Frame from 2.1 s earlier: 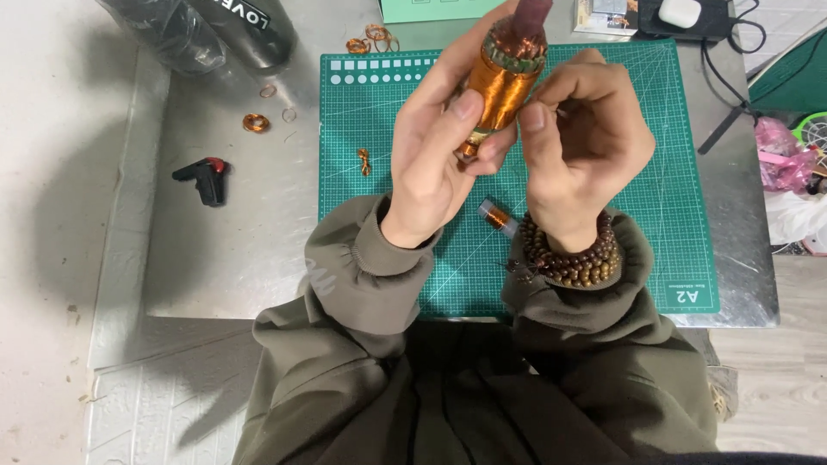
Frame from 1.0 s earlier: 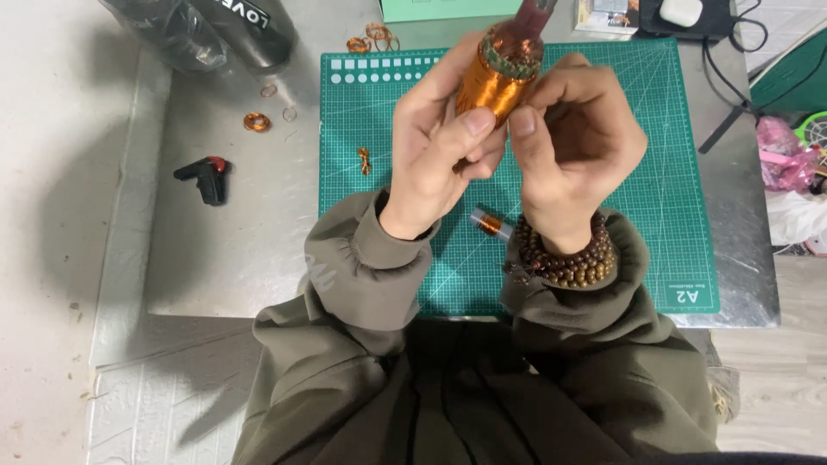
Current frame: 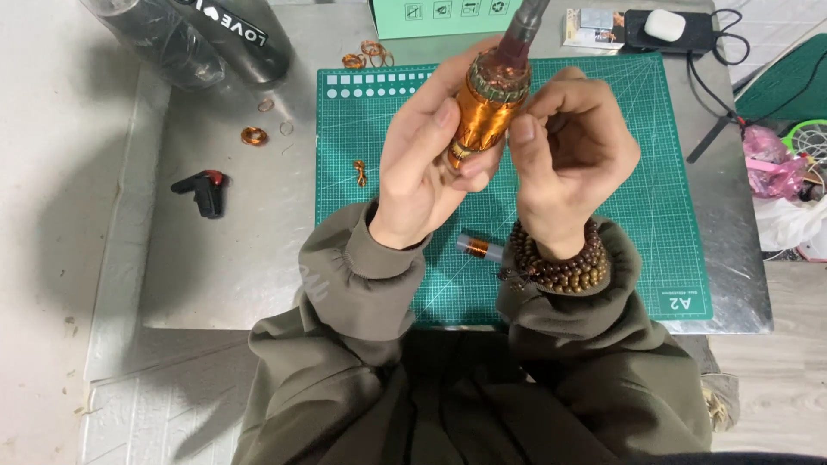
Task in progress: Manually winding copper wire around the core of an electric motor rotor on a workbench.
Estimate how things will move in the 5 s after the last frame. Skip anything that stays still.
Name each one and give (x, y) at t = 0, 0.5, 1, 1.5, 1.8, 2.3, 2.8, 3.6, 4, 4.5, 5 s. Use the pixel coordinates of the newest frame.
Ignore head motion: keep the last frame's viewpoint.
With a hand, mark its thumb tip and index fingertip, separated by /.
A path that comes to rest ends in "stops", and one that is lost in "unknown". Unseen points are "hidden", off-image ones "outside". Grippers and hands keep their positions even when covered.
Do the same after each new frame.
copper-wound motor rotor: (490, 103) (495, 99) (495, 97) (493, 96) (499, 91) (497, 91) (504, 87) (487, 94) (497, 105) (500, 99) (492, 108)
left hand: (453, 109)/(494, 49) (486, 130)/(496, 56) (461, 122)/(486, 50) (488, 135)/(492, 54) (483, 125)/(499, 51) (468, 114)/(500, 54) (484, 121)/(492, 50) (456, 113)/(487, 54) (470, 128)/(512, 70) (464, 112)/(501, 64) (477, 138)/(505, 67)
right hand: (525, 114)/(531, 115) (507, 130)/(525, 134) (519, 118)/(536, 124) (514, 127)/(525, 130) (519, 127)/(530, 127) (520, 123)/(535, 127) (516, 121)/(528, 123) (529, 98)/(541, 110) (540, 105)/(555, 113) (534, 113)/(550, 120) (530, 126)/(538, 125)

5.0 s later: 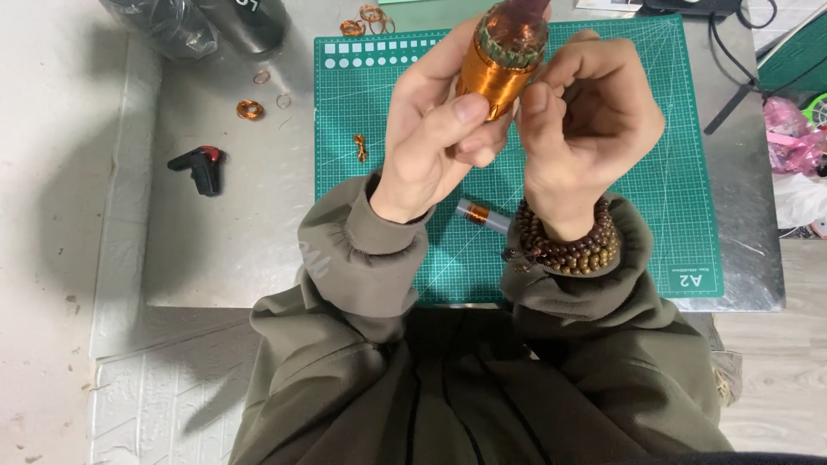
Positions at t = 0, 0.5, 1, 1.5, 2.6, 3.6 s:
copper-wound motor rotor: (499, 67) (505, 53) (494, 53) (510, 51) (471, 52) (521, 82)
left hand: (482, 101)/(514, 22) (480, 91)/(508, 12) (494, 90)/outside (477, 79)/(508, 7) (482, 96)/(474, 0) (507, 102)/(508, 58)
right hand: (541, 84)/(549, 85) (535, 82)/(543, 82) (535, 73)/(548, 74) (535, 79)/(545, 82) (494, 96)/(501, 95) (495, 115)/(496, 142)

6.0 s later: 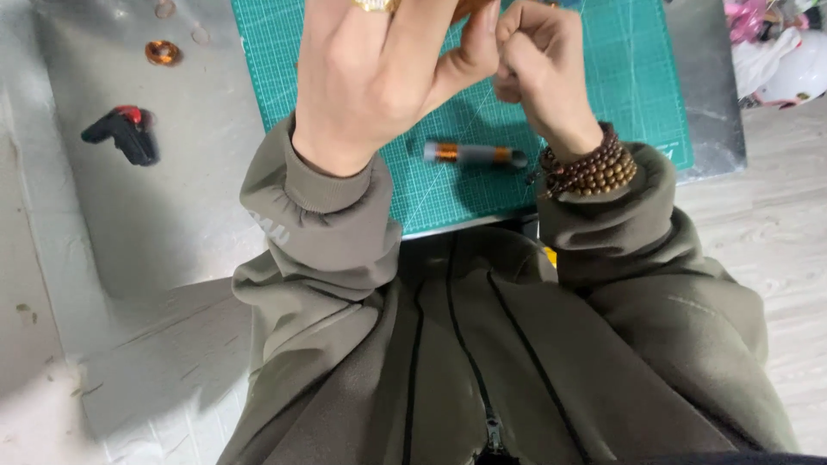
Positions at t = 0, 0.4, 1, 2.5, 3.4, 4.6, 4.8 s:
copper-wound motor rotor: hidden (479, 30) (482, 31) outside outside outside outside
right hand: (498, 43)/(506, 62) (492, 43)/(504, 71) (484, 55)/(496, 79) (492, 67)/(492, 71) outside outside outside

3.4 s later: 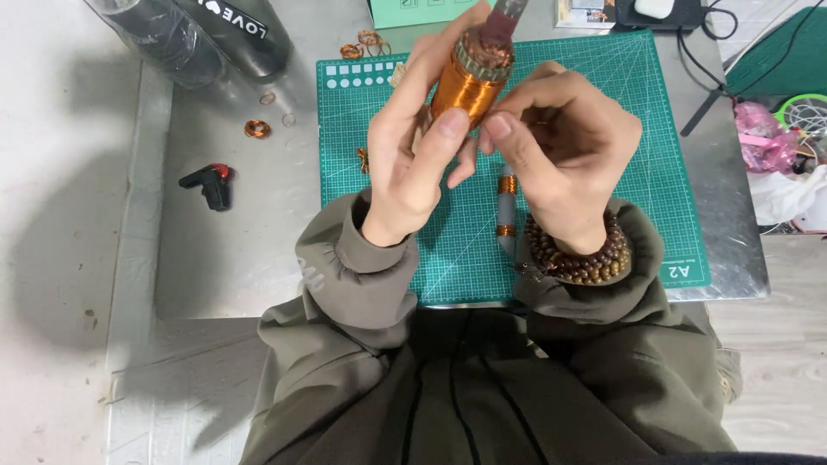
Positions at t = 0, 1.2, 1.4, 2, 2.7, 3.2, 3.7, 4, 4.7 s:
copper-wound motor rotor: (470, 83) (488, 74) (489, 72) (496, 74) (486, 62) (494, 61) (500, 50) (500, 59) (490, 51)
left hand: (458, 119)/(467, 30) (447, 79)/(489, 22) (466, 98)/(488, 24) (461, 93)/(483, 27) (455, 78)/(480, 21) (467, 83)/(478, 15) (484, 88)/(491, 22) (473, 77)/(493, 17) (470, 72)/(488, 13)
right hand: (493, 116)/(500, 118) (510, 93)/(520, 91) (509, 94)/(518, 94) (513, 91)/(517, 94) (505, 82)/(513, 82) (507, 81)/(513, 83) (517, 80)/(528, 80) (522, 75)/(531, 81) (515, 68)/(524, 73)

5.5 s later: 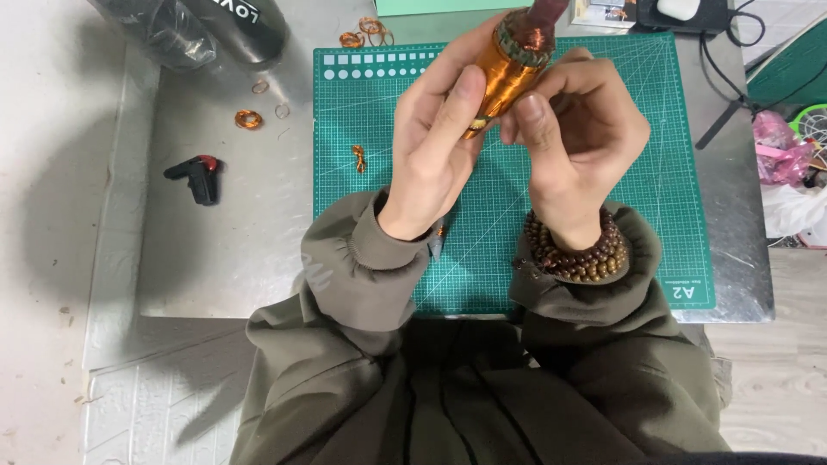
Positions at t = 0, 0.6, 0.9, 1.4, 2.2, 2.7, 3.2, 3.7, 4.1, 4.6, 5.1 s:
copper-wound motor rotor: (509, 70) (513, 69) (519, 65) (519, 70) (519, 63) (520, 82) (519, 76) (512, 87) (513, 87) (517, 85) (499, 93)
left hand: (474, 87)/(505, 23) (470, 88)/(505, 25) (493, 103)/(509, 26) (478, 96)/(509, 26) (496, 102)/(510, 24) (475, 92)/(515, 21) (490, 108)/(512, 27) (488, 102)/(527, 46) (472, 97)/(511, 31) (480, 104)/(512, 28) (470, 89)/(516, 42)
right hand: (524, 96)/(532, 100) (538, 94)/(544, 97) (537, 94)/(543, 102) (537, 99)/(542, 99) (539, 98)/(546, 102) (538, 112)/(546, 114) (546, 108)/(550, 107) (543, 109)/(544, 104) (545, 112)/(545, 108) (545, 112)/(547, 108) (531, 114)/(536, 114)

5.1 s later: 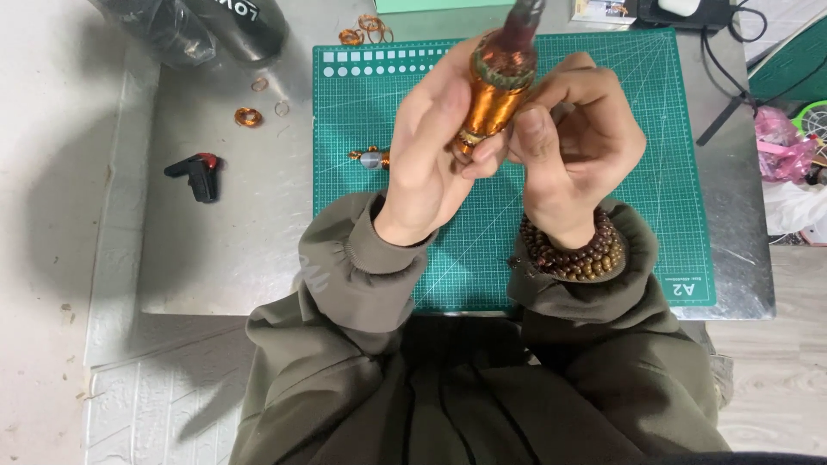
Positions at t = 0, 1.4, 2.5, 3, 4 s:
copper-wound motor rotor: (496, 93) (515, 78) (514, 75) (519, 74) (527, 96)
left hand: (467, 89)/(513, 42) (487, 105)/(507, 30) (492, 112)/(510, 34) (506, 119)/(515, 34) (511, 119)/(511, 76)
right hand: (528, 114)/(533, 114) (527, 115)/(533, 120) (533, 116)/(537, 115) (543, 112)/(542, 113) (500, 106)/(499, 111)

